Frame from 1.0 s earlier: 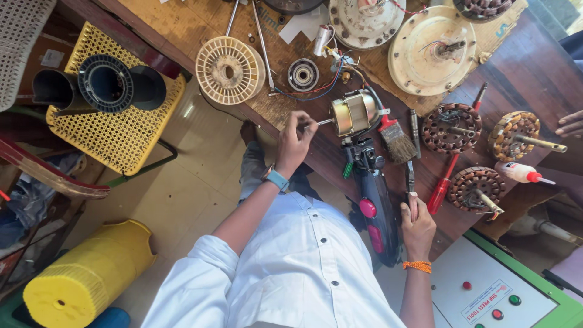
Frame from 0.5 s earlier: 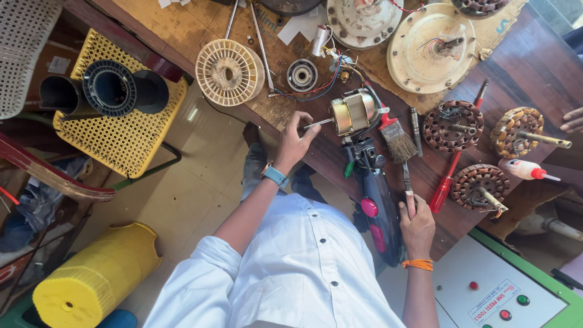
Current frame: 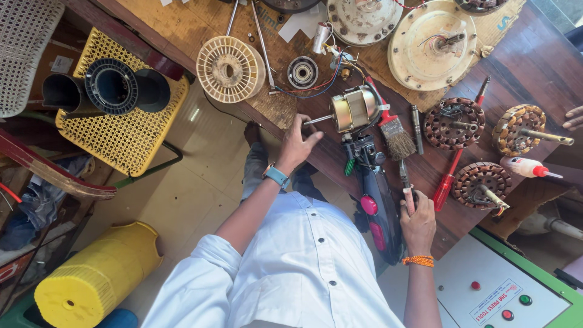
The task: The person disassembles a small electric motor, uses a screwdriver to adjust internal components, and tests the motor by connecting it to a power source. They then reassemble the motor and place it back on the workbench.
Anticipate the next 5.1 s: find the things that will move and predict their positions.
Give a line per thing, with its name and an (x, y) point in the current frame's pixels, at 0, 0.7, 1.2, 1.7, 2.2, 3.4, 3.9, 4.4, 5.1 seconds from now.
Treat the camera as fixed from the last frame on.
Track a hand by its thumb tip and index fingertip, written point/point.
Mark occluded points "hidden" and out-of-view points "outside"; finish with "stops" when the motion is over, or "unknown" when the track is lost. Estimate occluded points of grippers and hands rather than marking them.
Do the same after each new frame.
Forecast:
fan motor on dark stand with pink knobs: (363, 148) (360, 146) (358, 145) (359, 146) (357, 142) (367, 143) (367, 147) (361, 150) (384, 173)
left hand: (321, 123)/(311, 124) (305, 112)/(306, 130) (311, 118)/(306, 122) (313, 114)/(311, 123) (297, 114)/(294, 115) (215, 77)/(203, 67) (371, 128)/(381, 79) (361, 132)/(370, 84) (384, 162)/(383, 108)
right hand: (404, 202)/(415, 192) (414, 196)/(421, 190) (391, 187)/(392, 183) (377, 169)/(383, 159) (360, 173)/(379, 158) (382, 153)/(396, 139) (359, 176)/(385, 150) (358, 181)/(367, 147) (416, 150)/(380, 141)

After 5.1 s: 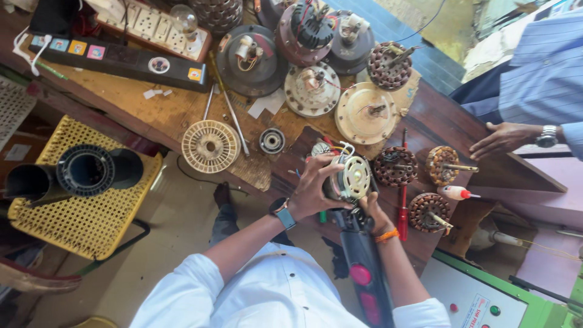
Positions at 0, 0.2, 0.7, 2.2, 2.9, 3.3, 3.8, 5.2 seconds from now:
fan motor on dark stand with pink knobs: (352, 217) (354, 215) (355, 228) (443, 218) (413, 231) (392, 214) (403, 228) (356, 210)
cream slotted plastic motor cover: (210, 146) (210, 146) (210, 146) (311, 177) (290, 180) (290, 180) (290, 180) hidden
left hand: (350, 208)/(340, 165) (348, 209)/(335, 166) (351, 229)/(351, 192) (324, 149)/(326, 139) (314, 127)/(323, 119) (296, 145)/(302, 139) (325, 206)/(318, 200) (345, 190)/(333, 160)
right hand: (373, 194)/(342, 190) (371, 196)/(342, 189) (364, 208)/(349, 203) (474, 169)/(471, 156) (441, 184)/(429, 182) (411, 174)/(401, 174) (398, 193)/(405, 183) (358, 185)/(368, 162)

